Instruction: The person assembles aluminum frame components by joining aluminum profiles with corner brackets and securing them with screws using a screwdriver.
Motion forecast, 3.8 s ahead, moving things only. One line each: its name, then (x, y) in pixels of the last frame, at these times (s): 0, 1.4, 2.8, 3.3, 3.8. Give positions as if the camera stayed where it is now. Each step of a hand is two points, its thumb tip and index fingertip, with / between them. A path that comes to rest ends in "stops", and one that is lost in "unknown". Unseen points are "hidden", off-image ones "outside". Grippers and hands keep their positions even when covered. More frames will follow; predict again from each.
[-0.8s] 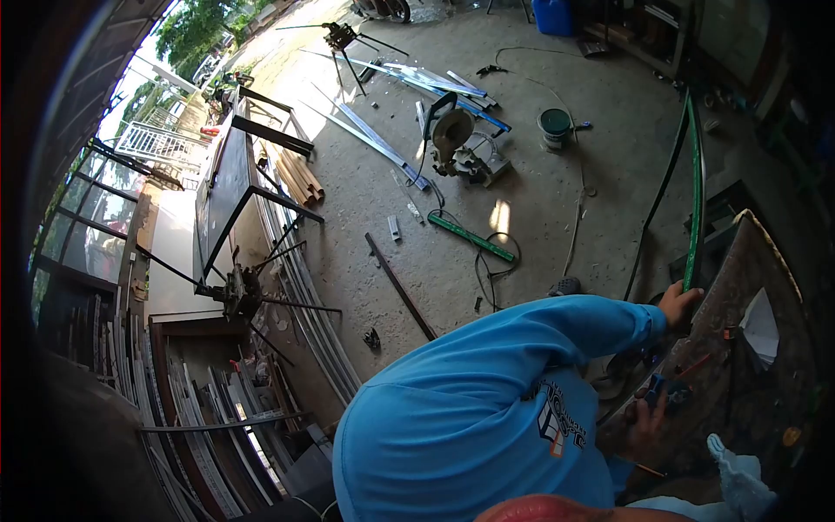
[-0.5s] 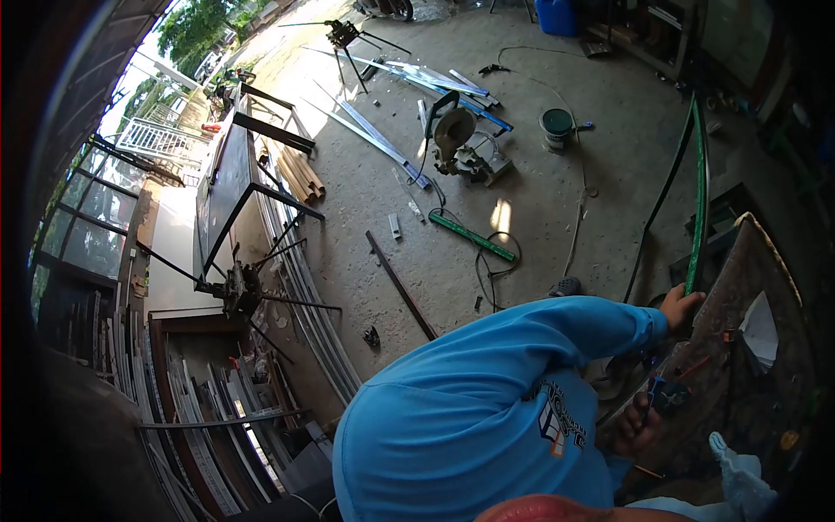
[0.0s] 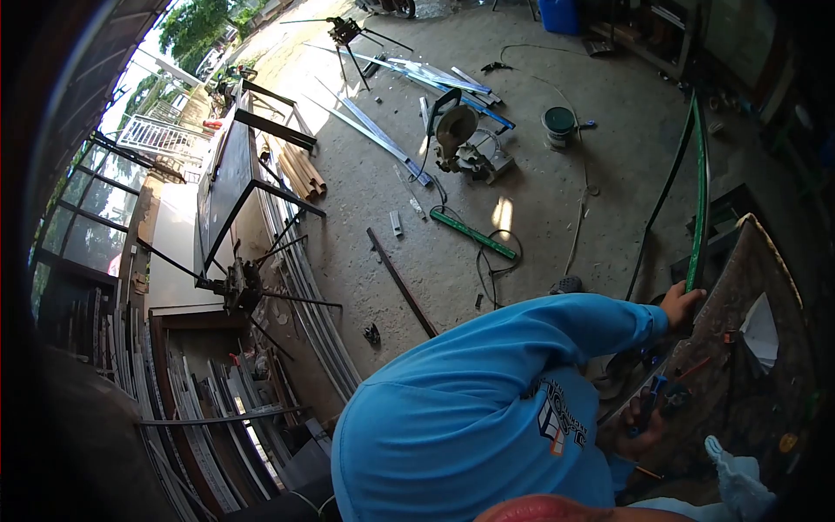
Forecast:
aluminum frame with green protective film: (703, 193) (701, 196) (715, 206) (711, 204) (720, 215)
left hand: (702, 291)/(698, 295) (701, 292)/(698, 294) (706, 304)/(704, 299) (702, 303)/(700, 297) (708, 315)/(700, 315)
right hand: (648, 406)/(661, 379) (647, 411)/(654, 382) (652, 417)/(663, 394) (639, 409)/(652, 384) (652, 426)/(649, 396)

